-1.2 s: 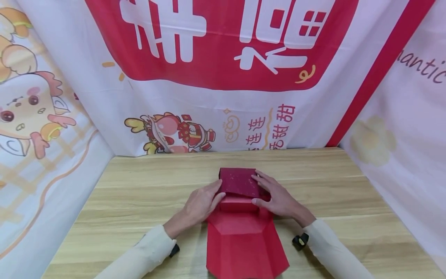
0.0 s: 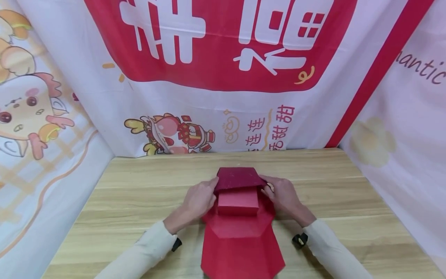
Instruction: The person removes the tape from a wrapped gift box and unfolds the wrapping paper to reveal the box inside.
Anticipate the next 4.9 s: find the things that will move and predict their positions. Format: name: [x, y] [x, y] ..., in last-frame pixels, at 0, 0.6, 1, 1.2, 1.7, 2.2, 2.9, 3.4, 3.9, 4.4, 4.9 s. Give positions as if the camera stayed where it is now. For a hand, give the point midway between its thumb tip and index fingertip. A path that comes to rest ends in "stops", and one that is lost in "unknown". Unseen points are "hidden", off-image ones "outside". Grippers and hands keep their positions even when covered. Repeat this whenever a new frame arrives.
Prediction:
left hand: [212, 184] [204, 171] [208, 175] [210, 181] [211, 182] [209, 185] [207, 176] [212, 187] [214, 196] stops
right hand: [257, 180] [259, 179] [253, 182] [255, 184] [256, 183] [260, 184] [264, 182] [258, 190] [259, 195] [258, 198] [260, 206]

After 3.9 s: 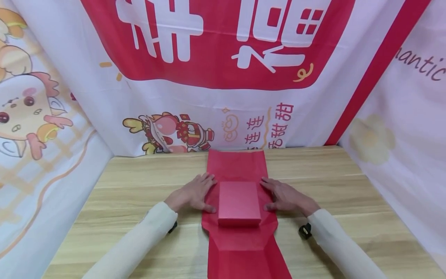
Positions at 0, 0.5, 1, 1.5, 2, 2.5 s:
left hand: [213, 194] [213, 194] [214, 191] [214, 202] [210, 212] unknown
right hand: [259, 194] [257, 197] [259, 204] [261, 210] [262, 211] unknown

